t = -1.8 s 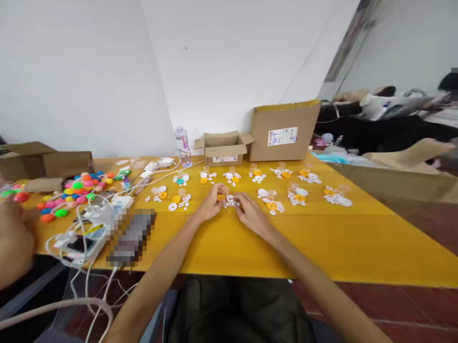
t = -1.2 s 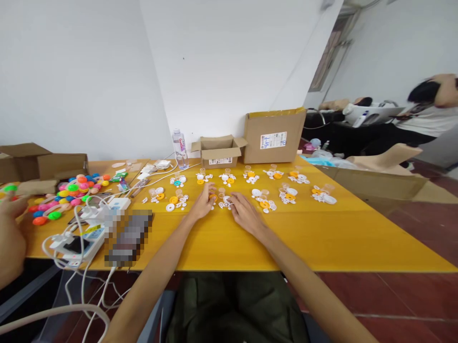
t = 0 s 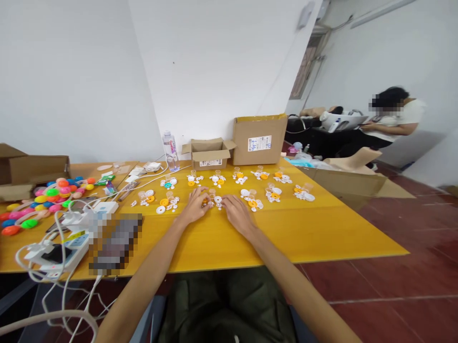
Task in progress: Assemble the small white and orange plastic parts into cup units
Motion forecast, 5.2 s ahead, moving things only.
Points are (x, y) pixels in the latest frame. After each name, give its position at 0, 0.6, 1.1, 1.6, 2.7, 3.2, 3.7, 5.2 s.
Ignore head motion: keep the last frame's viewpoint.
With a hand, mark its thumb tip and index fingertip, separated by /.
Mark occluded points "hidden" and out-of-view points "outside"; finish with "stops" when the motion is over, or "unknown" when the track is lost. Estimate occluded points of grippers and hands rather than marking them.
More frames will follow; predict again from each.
right hand: (225, 205)/(217, 206) (230, 201)/(223, 204) (228, 202)/(223, 204) (229, 203)/(223, 203) (225, 204)/(219, 204) (225, 204)/(219, 203) (224, 205)/(220, 207) (218, 210)/(213, 205)

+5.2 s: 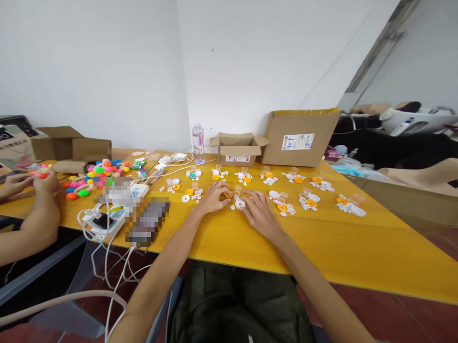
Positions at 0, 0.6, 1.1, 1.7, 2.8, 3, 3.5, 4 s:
large white plastic disc: (240, 204) (236, 212) stops
right hand: (240, 207)/(235, 201) (238, 209)/(234, 207) (252, 202)/(245, 200) (236, 211)/(235, 209) (239, 206)/(236, 204) (233, 213)/(232, 210) stops

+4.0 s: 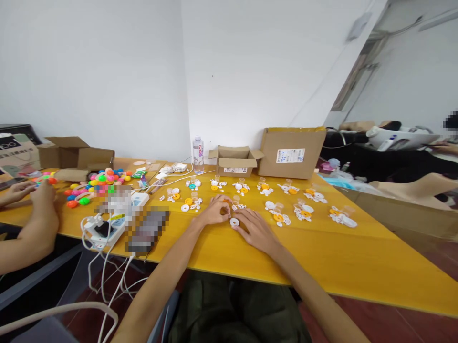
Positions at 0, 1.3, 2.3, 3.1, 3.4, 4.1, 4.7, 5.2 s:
left hand: (228, 216)/(229, 218) (229, 218)/(229, 220) (225, 212)/(227, 213) (223, 216)/(229, 214) (228, 219)/(230, 218) (230, 221)/(231, 222) (233, 217)/(235, 209) (224, 203)/(226, 202)
right hand: (233, 225)/(228, 219) (239, 222)/(234, 224) (261, 218)/(251, 212) (239, 221)/(235, 216) (238, 222)/(235, 221) (241, 219)/(237, 215) (238, 225)/(234, 226) (249, 206)/(243, 204)

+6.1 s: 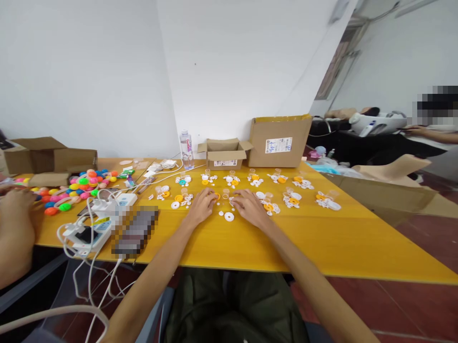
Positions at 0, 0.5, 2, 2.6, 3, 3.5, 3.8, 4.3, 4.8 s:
small round white plastic part: (221, 213) (221, 213) (223, 214) (216, 203) (217, 207) hidden hidden hidden hidden
left hand: (212, 201)/(219, 201) (213, 202)/(220, 200) (222, 214)/(225, 216) (216, 208)/(220, 207) (217, 208)/(219, 211) (217, 210)/(219, 214) (218, 210)/(219, 213) (223, 214)/(224, 216) (222, 213)/(224, 218)
right hand: (232, 201)/(229, 205) (234, 202)/(226, 203) (234, 224)/(231, 227) (229, 214)/(227, 216) (225, 215)/(222, 215) (224, 215)/(221, 215) (224, 216)/(222, 215) (226, 217)/(226, 217) (225, 217)/(225, 217)

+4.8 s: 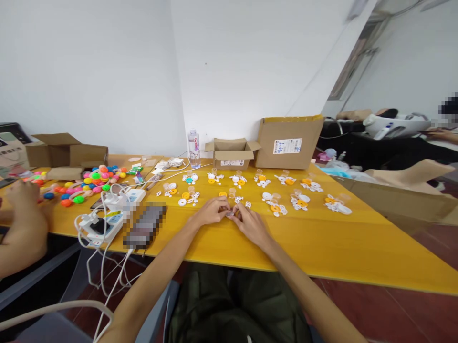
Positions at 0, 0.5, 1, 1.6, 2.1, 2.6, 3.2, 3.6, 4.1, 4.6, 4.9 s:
right hand: (230, 215)/(231, 216) (230, 216)/(230, 215) (229, 216)/(229, 215) (229, 216)/(228, 211) (230, 216)/(229, 211) (229, 218)/(227, 210) stops

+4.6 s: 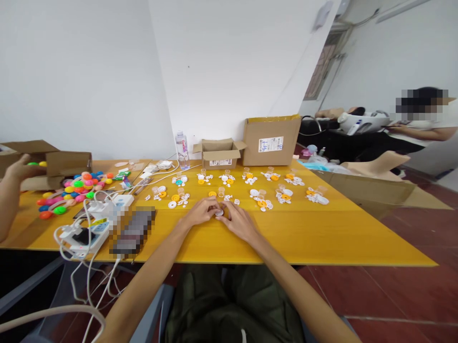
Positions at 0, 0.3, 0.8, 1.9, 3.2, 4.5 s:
left hand: (219, 211)/(219, 216) (218, 210)/(219, 216) (218, 211)/(218, 216) (218, 211)/(219, 216) (213, 203)/(220, 203) (214, 205)/(213, 207)
right hand: (219, 217)/(217, 208) (219, 217)/(216, 208) (219, 217)/(216, 208) (219, 217)/(216, 208) (230, 207)/(225, 211) (226, 208)/(220, 213)

